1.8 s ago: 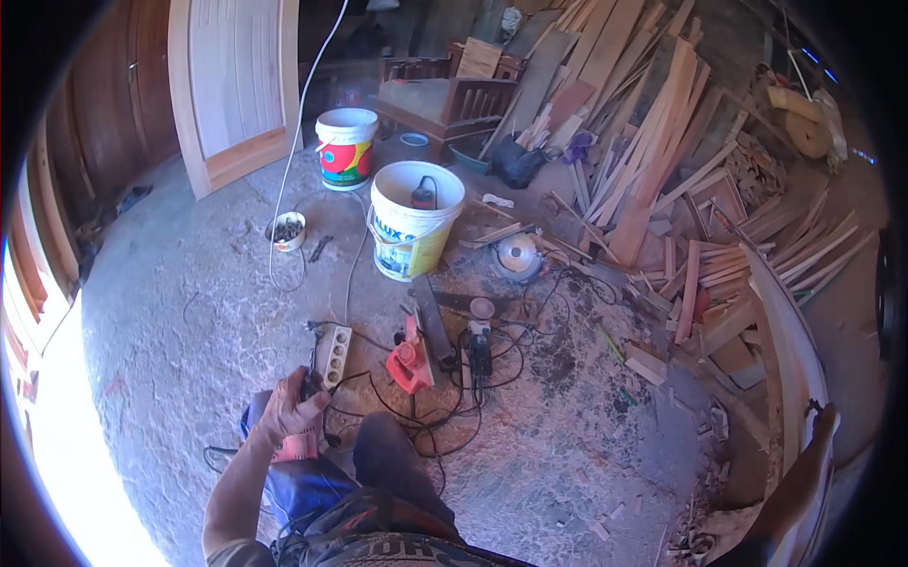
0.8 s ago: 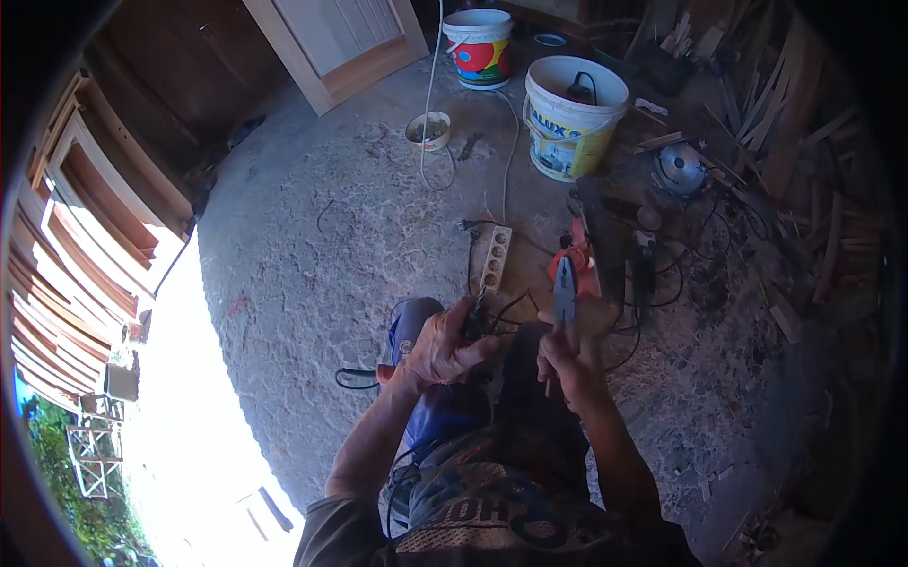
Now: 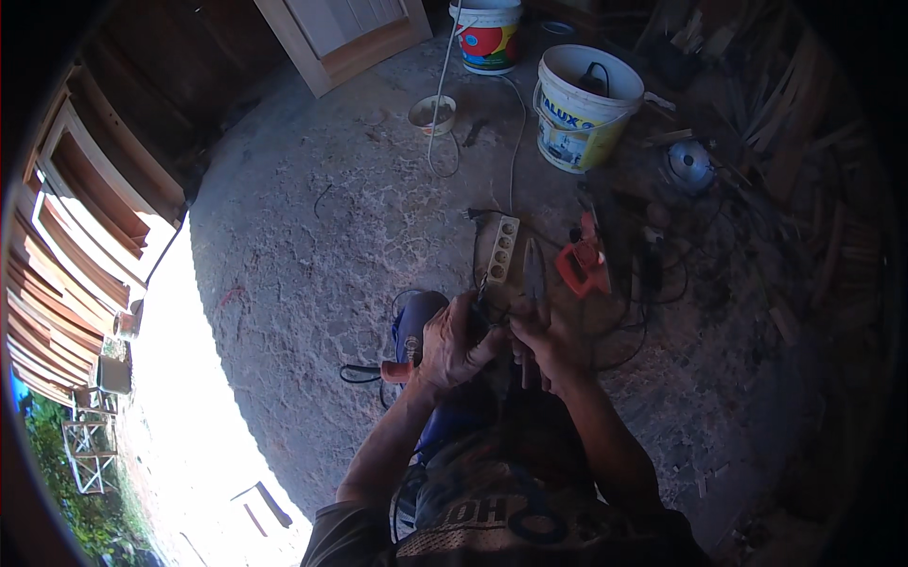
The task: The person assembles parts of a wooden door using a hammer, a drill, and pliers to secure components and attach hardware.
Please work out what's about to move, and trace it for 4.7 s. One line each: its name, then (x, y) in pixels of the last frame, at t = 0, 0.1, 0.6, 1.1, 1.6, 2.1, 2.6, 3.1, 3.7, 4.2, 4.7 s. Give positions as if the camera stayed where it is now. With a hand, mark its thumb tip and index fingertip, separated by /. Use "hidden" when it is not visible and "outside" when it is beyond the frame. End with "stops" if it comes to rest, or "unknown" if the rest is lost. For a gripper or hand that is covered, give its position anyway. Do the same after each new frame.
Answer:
red corded electric drill: (457, 357) (455, 356) (454, 358) (454, 361) (444, 360) (442, 358) (452, 359) (448, 362) (444, 356) (457, 376) (461, 379)
metal pliers: (535, 291) (535, 303) (510, 327) (522, 330) (679, 374) (615, 396) (608, 415) stops
left hand: (504, 336)/(474, 290) (499, 333)/(469, 289) (496, 339)/(465, 301) (495, 337)/(468, 304) (487, 335)/(463, 306) (488, 332)/(464, 305) (495, 336)/(478, 300) (468, 329)/(471, 304) (479, 346)/(476, 309) (509, 361)/(514, 329) (521, 367)/(529, 339)
right hand: (518, 326)/(520, 314) (533, 338)/(535, 310) (555, 376)/(536, 329) (566, 384)/(557, 340) (572, 382)/(593, 327) (602, 410)/(612, 378) (502, 344)/(497, 310) (501, 315)/(493, 313) (494, 314)/(484, 321) (527, 336)/(518, 336) (538, 357)/(532, 355)

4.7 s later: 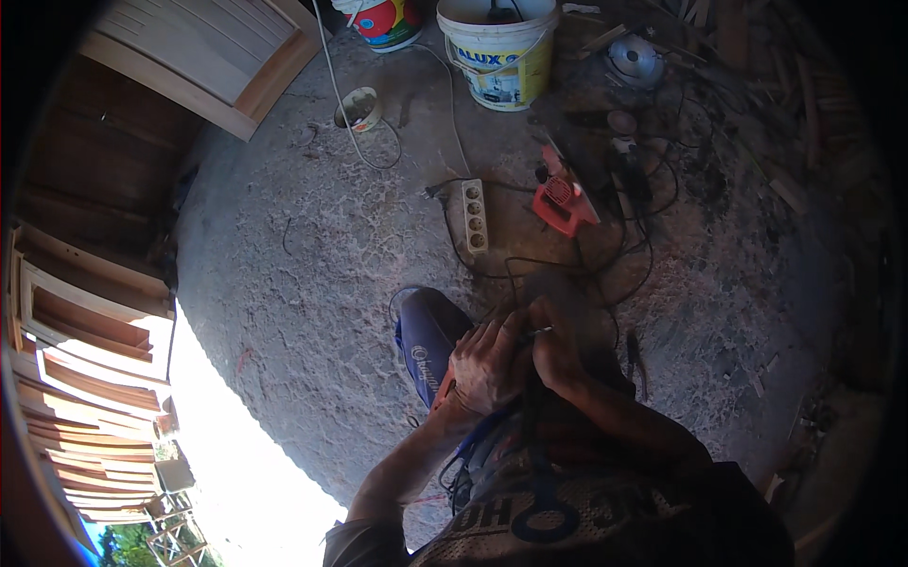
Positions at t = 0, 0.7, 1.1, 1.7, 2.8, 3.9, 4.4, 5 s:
red corded electric drill: (465, 377) (450, 349) (426, 354) (427, 359) (414, 403) (414, 406) (405, 411) (419, 425)
left hand: (524, 343)/(522, 311) (475, 300)/(476, 288) (417, 299)/(421, 288) (395, 299)/(402, 294) (369, 358)/(383, 347) (374, 378)/(390, 360) (367, 388)/(382, 371) (404, 448)/(392, 417)
right hand: (541, 323)/(535, 323) (512, 254)/(509, 264) (551, 277)/(556, 278) (542, 319)/(536, 307) (517, 276)/(517, 264) (495, 222)/(491, 214) (475, 236)/(475, 233) (461, 254)/(472, 225)

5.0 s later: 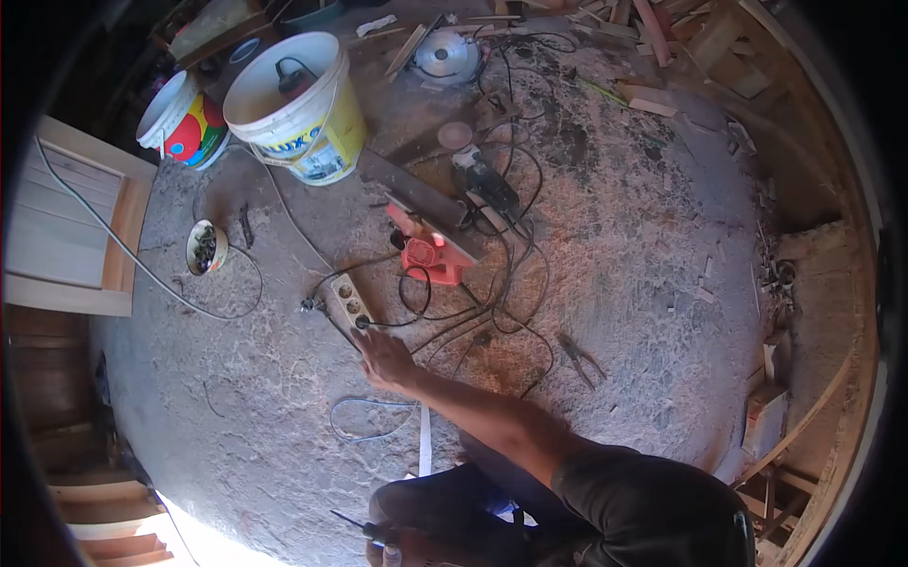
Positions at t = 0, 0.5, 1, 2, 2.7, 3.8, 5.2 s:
red corded electric drill: (418, 549) (383, 488) hidden hidden hidden hidden hidden
left hand: (422, 558)/(394, 546) (411, 456)/(380, 436) unknown
right hand: (363, 358)/(357, 326) (563, 566)/(536, 537) unknown

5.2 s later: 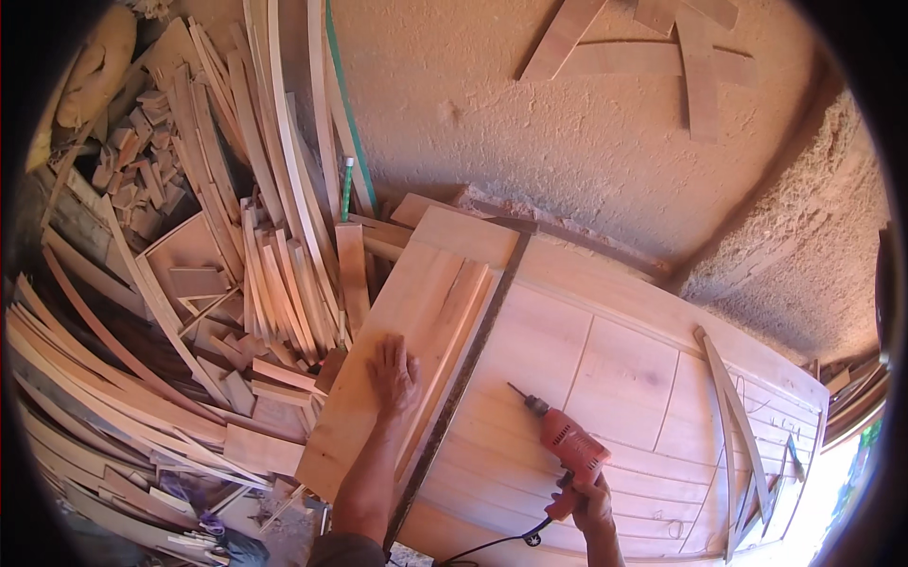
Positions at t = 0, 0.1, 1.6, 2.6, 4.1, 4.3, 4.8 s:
red corded electric drill: (572, 445) (573, 444) (367, 455) (308, 479) stops
left hand: (418, 354)/(405, 335) (414, 357)/(399, 337) (312, 445)/(327, 423) (266, 448)/(302, 450) (272, 456)/(304, 457) (275, 455)/(309, 452) (277, 458)/(307, 461)
right hand: (580, 482)/(576, 464) (586, 480)/(571, 465) (384, 483)/(382, 443) (283, 488)/(309, 464) (292, 495)/(304, 463) (289, 496)/(302, 463) (297, 492)/(306, 461)

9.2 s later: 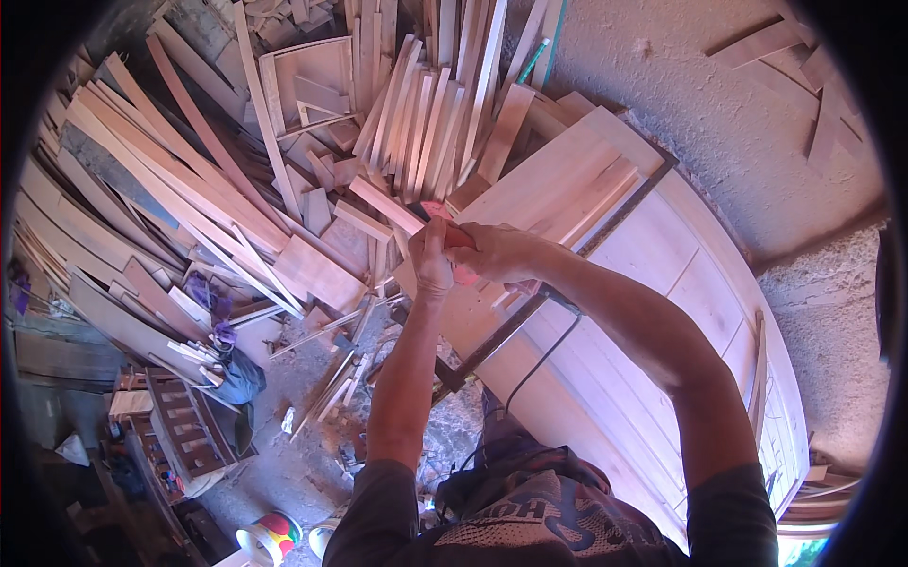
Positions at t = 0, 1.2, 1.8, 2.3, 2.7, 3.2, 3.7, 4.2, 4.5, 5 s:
red corded electric drill: (461, 251) (461, 250) (461, 251) (461, 251) (462, 250) (462, 232) (531, 291) (586, 326) (583, 338) (581, 326)
left hand: (436, 217)/(461, 238) (436, 217)/(461, 236) (435, 219)/(459, 233) (435, 219)/(461, 233) (435, 219)/(460, 232) (433, 190)/(463, 213) (522, 253)/(524, 256) (567, 339)/(561, 318) (560, 349)/(561, 329) (556, 341)/(561, 329)
right hand: (455, 253)/(459, 237) (455, 255)/(460, 238) (456, 256)/(460, 239) (457, 255)/(463, 242) (456, 254)/(465, 242) (456, 234)/(460, 212) (532, 336)/(529, 273) (572, 388)/(601, 338) (568, 385)/(583, 356) (565, 379)/(577, 347)

